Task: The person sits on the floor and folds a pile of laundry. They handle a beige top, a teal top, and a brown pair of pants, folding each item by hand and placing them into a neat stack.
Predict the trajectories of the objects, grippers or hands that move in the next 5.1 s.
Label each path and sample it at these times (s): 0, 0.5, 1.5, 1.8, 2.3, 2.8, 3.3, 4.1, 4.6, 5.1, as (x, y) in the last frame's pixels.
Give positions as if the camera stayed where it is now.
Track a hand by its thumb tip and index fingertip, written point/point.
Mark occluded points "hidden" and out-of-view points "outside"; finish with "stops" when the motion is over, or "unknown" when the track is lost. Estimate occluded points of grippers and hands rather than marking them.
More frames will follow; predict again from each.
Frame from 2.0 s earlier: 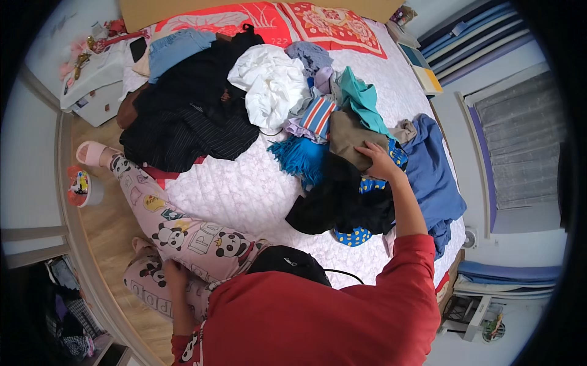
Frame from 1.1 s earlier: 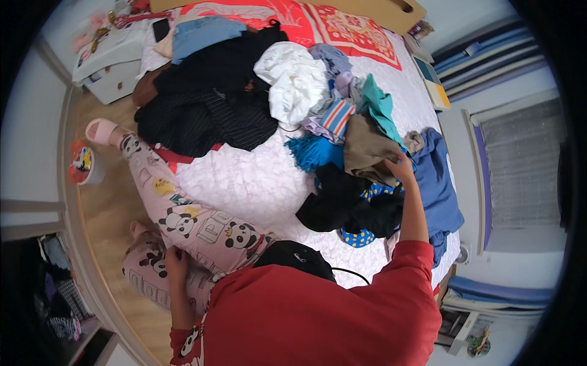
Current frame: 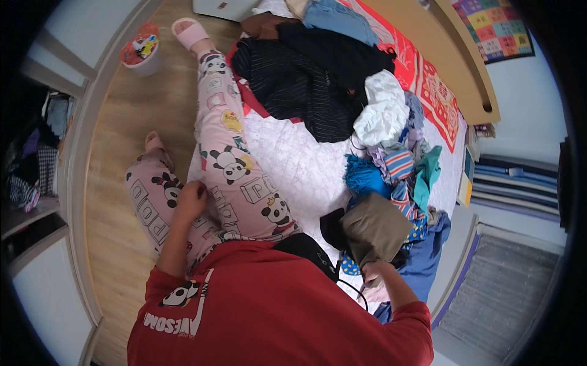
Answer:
olive-brown pants: (374, 231) (337, 294) (342, 292) (363, 304) (414, 275) (389, 221) (373, 223) (367, 226) stops
black pinstriped garment: (293, 91) (293, 91) (293, 91) (293, 91) (293, 91) (293, 91) (293, 91) (295, 89) (293, 104) (293, 104)
white garment: (382, 110) (382, 110) (382, 110) (382, 110) (382, 110) (382, 110) (382, 110) (382, 110) (395, 105) (396, 158)
left hand: (205, 192)/(203, 187) (203, 191)/(200, 186) (204, 192)/(202, 188) (203, 192)/(201, 189) (201, 191)/(200, 188) (199, 190)/(200, 187) (199, 193)/(199, 190) (190, 202)/(189, 200) (194, 198)/(192, 195) (188, 196)/(190, 193)
right hand: (364, 283)/(366, 278) (334, 300)/(338, 296) (323, 301)/(326, 299) (400, 304)/(397, 300) (471, 290)/(467, 289) (468, 245)/(473, 245) (393, 235)/(394, 234) (310, 121)/(321, 105) (362, 94)/(371, 78) (428, 169)/(431, 172)

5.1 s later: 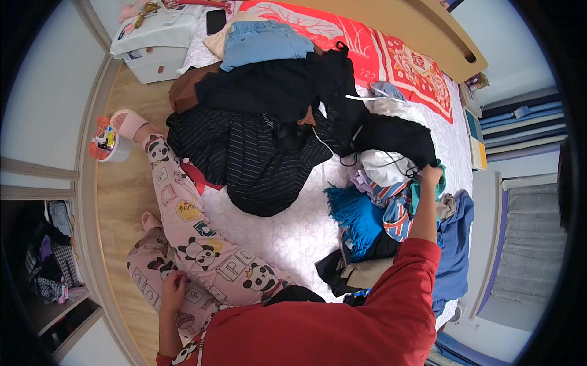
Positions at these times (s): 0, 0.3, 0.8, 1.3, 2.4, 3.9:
black strappy top: (394, 139) (386, 131) stops
plain black garment: (260, 89) (260, 89) (241, 142) (326, 126) (330, 97) (330, 97)
black garment with cream lining: (338, 91) (338, 91) (338, 91) (338, 91) (291, 150) (276, 188)
light blue jeans: (264, 43) (264, 43) (264, 43) (264, 43) (264, 43) (389, 55)
left hand: (183, 278)/(184, 275) (187, 280)/(187, 277) (183, 271)/(182, 269) (166, 275)/(165, 271) (196, 249)/(197, 242) (261, 244)/(259, 229)
right hand: (428, 163)/(433, 165) (322, 111)/(330, 81) (235, 191)/(236, 170) (380, 128)/(388, 113) (299, 207)/(291, 197) (425, 64)/(421, 61)

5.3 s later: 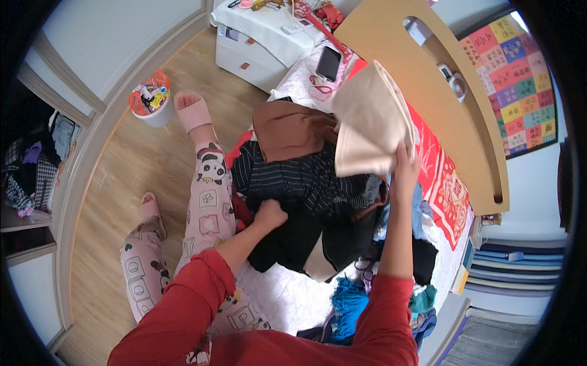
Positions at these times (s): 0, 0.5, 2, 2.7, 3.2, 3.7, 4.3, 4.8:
black pinstriped garment: (298, 178) (298, 178) (298, 188) (332, 174) (293, 275) stops
black garment with cream lining: (307, 242) (389, 226) stops
beige top: (371, 124) (263, 302) (227, 312) (231, 310) (223, 326) (208, 336) (194, 347) (197, 283)
left hand: (280, 216)/(277, 213) (253, 266)/(254, 255) (184, 309)/(185, 302) (188, 301)/(189, 294) (228, 344)/(219, 329) (208, 343)/(208, 340) (76, 320)/(81, 325) (123, 309)/(119, 296)
right hand: (398, 145)/(394, 144) (259, 329)/(253, 320) (308, 201)/(301, 191) (313, 202)/(307, 189) (252, 307)/(249, 296) (220, 314)/(217, 308) (255, 310)/(240, 298) (251, 302)/(256, 282)

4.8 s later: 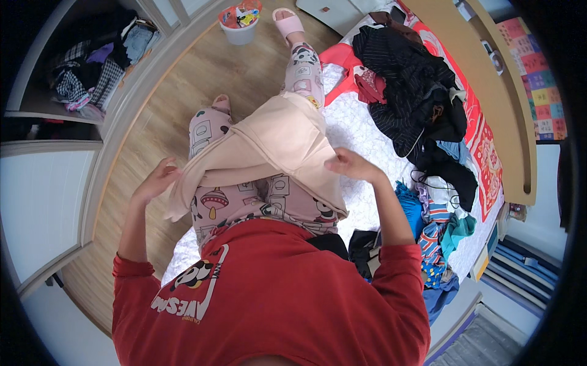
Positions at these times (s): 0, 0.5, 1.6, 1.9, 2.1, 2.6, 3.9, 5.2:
beige top: (275, 146) (274, 161) (297, 168) (287, 170) (285, 174) (289, 175) (295, 166) (279, 162)
left hand: (179, 176)/(177, 167) (178, 193)/(181, 180) (293, 156)/(301, 143) (293, 149)/(295, 131) (283, 148)/(288, 136) (292, 152)/(298, 127) (345, 111)/(338, 104) (195, 178)/(194, 171)
right hand: (328, 165)/(330, 155) (334, 158)/(330, 158) (323, 145)/(318, 142) (315, 152)/(314, 148) (324, 146)/(326, 138) (326, 150)/(335, 124) (360, 146)/(368, 136) (354, 109)/(346, 109)

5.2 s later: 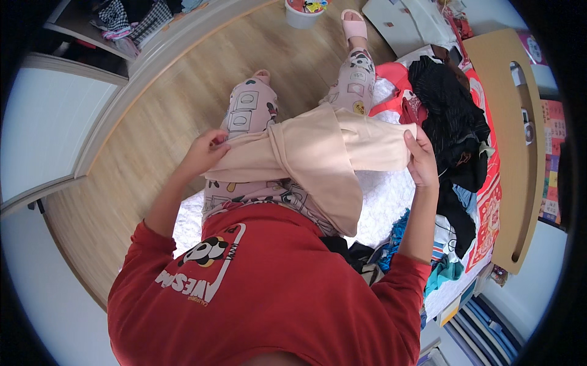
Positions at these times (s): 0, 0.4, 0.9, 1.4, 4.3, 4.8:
beige top: (316, 156) (320, 162) (367, 6) hidden outside (486, 30)
left hand: (223, 143)/(224, 135) (321, 99)/(315, 78) unknown
right hand: (404, 132)/(396, 130) (421, 136)/(410, 124) unknown

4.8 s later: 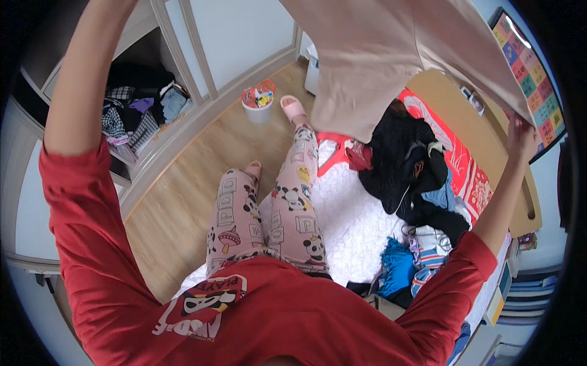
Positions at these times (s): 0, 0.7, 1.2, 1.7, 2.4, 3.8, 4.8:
beige top: (376, 50) (294, 204) (288, 209) (290, 219) (283, 207) (298, 192) (273, 206)
right hand: (532, 125)/(530, 116) (424, 231)/(425, 226) (431, 183)/(432, 172) (440, 222)/(443, 214) (333, 171)/(331, 158) (317, 200)/(315, 201) (302, 202)/(306, 206)

